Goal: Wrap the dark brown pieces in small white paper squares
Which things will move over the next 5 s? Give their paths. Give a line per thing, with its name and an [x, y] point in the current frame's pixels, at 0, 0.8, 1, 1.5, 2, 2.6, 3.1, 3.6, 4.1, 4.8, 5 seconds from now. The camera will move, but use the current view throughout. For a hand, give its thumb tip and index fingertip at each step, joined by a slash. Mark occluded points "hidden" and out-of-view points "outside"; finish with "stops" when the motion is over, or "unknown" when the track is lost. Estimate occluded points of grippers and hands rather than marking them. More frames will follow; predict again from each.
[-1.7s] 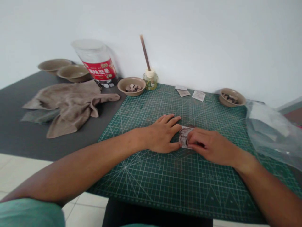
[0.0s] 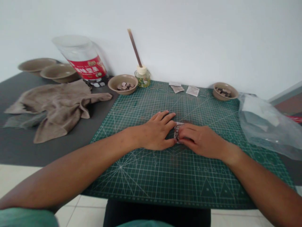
small dark brown piece: [178, 137] [179, 129] [184, 135] [180, 127] [186, 131] [181, 123] [179, 137] [186, 125] [178, 137] [183, 138] [186, 124]
right hand: [182, 135]/[181, 137] [185, 132]/[184, 134] [186, 133]/[185, 135] [185, 131]/[184, 131] [186, 134]/[187, 135] [183, 131]/[184, 132] [183, 133]/[183, 135] [187, 132]/[187, 133] [183, 134]/[184, 136] [187, 138]/[189, 140] [188, 128]/[190, 129]

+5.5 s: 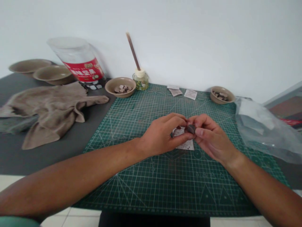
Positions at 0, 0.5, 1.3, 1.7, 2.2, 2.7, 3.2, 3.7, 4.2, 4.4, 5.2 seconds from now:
small dark brown piece: [191, 129] [190, 128] [190, 134] [188, 135] [186, 138] [185, 139] [194, 124] [200, 114] [200, 114] [203, 110] [195, 113]
left hand: [191, 137]/[186, 128] [190, 134]/[187, 127] [192, 140]/[193, 130] [192, 144]/[193, 133] [192, 144]/[195, 136] [193, 148]/[190, 140] [195, 143]/[184, 143] [180, 118]/[182, 120] stops
right hand: [195, 129]/[198, 129] [195, 132]/[200, 130] [197, 134]/[194, 128] [197, 135]/[192, 133] [193, 137]/[193, 135] [193, 142]/[192, 140] [191, 144]/[190, 142] [199, 118]/[199, 115] [203, 114]/[200, 114] [205, 112]/[202, 111] [197, 113]/[195, 112]

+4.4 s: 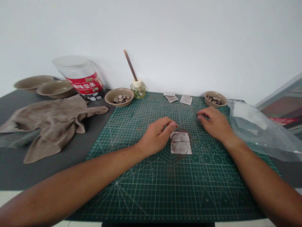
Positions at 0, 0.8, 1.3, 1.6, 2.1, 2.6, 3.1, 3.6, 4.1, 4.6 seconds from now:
small dark brown piece: [198, 115] [191, 118] [187, 113] [185, 109] [181, 124] [181, 128] [179, 125] [180, 125] [181, 125] [182, 128]
left hand: [175, 125]/[177, 128] [176, 126]/[177, 127] [177, 127]/[176, 128] [175, 128]/[176, 124] [179, 131]/[180, 121] [180, 132]/[183, 125] [178, 130]/[180, 123] [178, 130]/[179, 123] [179, 130]/[180, 124] [181, 132]/[183, 125]
right hand: [200, 117]/[197, 116] [193, 118]/[191, 117] [188, 112]/[189, 112] [186, 109]/[182, 110] [186, 125]/[183, 118] [186, 126]/[183, 121] [188, 130]/[187, 126] unknown

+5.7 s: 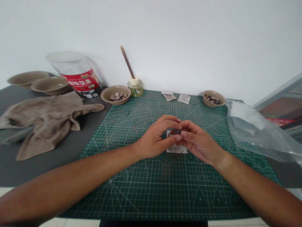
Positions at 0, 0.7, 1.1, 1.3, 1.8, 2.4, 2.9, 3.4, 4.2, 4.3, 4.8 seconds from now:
small dark brown piece: [176, 132] [177, 135] [181, 131] [182, 130] [181, 132] [181, 131] [182, 130] [180, 131] [178, 133] [179, 133] [181, 134]
left hand: [180, 138]/[183, 130] [176, 128]/[181, 129] [172, 127]/[172, 128] [175, 130]/[174, 130] [177, 136]/[178, 132] [167, 127]/[170, 131] [170, 126]/[174, 124] [178, 137]/[178, 131] [180, 137]/[180, 134] [180, 135]/[180, 134] [177, 136]/[181, 132]
right hand: [181, 134]/[179, 128] [182, 136]/[177, 130] [186, 131]/[181, 125] [187, 130]/[183, 125] [185, 131]/[182, 128] [186, 131]/[183, 127] [187, 129]/[183, 126] [186, 130]/[181, 126] [182, 134]/[178, 130] [182, 135]/[178, 130] [186, 133]/[181, 128]

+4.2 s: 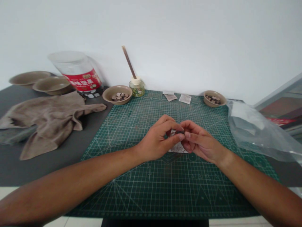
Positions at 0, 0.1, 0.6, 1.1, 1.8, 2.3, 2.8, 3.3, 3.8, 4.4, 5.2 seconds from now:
small dark brown piece: [181, 132] [181, 133] [183, 134] [182, 133] [183, 128] [176, 141] [174, 143] [174, 143] stops
left hand: [183, 137]/[183, 133] [182, 135]/[182, 134] [180, 136]/[183, 132] [182, 139]/[185, 130] [178, 135]/[182, 135] [170, 148]/[174, 136] [169, 150]/[172, 137] [168, 149]/[169, 137] stops
right hand: [185, 134]/[180, 130] [184, 134]/[180, 130] [188, 133]/[183, 127] [187, 131]/[183, 129] [187, 129]/[184, 125] [176, 145]/[174, 141] [179, 145]/[173, 142] [178, 147]/[175, 149] [178, 147]/[175, 149] [178, 147]/[176, 150] [176, 146]/[174, 148]

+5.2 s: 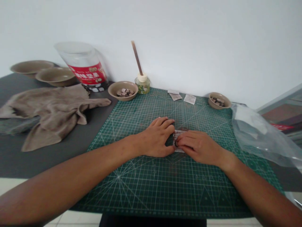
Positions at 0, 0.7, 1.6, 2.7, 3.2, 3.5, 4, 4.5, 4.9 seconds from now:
small dark brown piece: [176, 143] [175, 137] [178, 133] [179, 134] [183, 140] [183, 133] [178, 141] stops
right hand: [180, 145]/[178, 147] [178, 141]/[176, 142] [181, 137]/[180, 138] [183, 138]/[181, 139] [183, 144]/[184, 145] [184, 139]/[184, 141] [182, 142]/[183, 145] [181, 144]/[181, 147] [181, 145]/[181, 147]

